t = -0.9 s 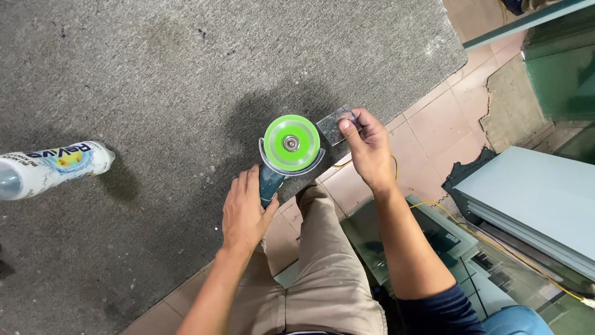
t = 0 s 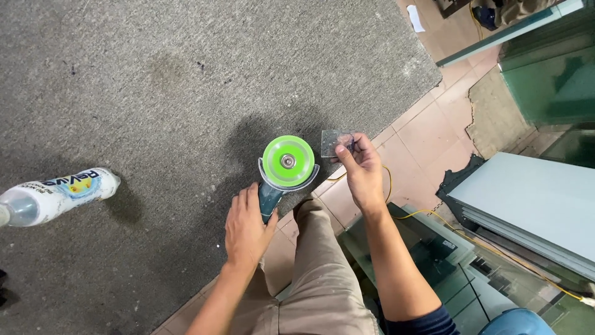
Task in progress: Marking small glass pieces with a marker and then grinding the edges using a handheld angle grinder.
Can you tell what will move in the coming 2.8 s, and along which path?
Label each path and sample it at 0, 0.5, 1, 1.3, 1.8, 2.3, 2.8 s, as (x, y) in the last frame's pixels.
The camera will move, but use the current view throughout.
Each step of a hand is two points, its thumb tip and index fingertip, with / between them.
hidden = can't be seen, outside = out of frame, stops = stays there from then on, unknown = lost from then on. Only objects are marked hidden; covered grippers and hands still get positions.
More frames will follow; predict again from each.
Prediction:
small clear glass piece: (337, 143) (328, 146) (328, 148) (326, 149) (327, 150) (345, 158) (256, 253)
left hand: (274, 214)/(255, 186) (274, 213)/(256, 186) (273, 212)/(256, 185) (274, 212)/(256, 185) (274, 213)/(255, 186) (276, 216)/(255, 187) (251, 253)/(249, 255)
right hand: (336, 145)/(338, 141) (329, 148)/(331, 143) (329, 150)/(330, 146) (328, 150)/(329, 146) (328, 151)/(330, 148) (348, 159)/(349, 158) (282, 257)/(275, 242)

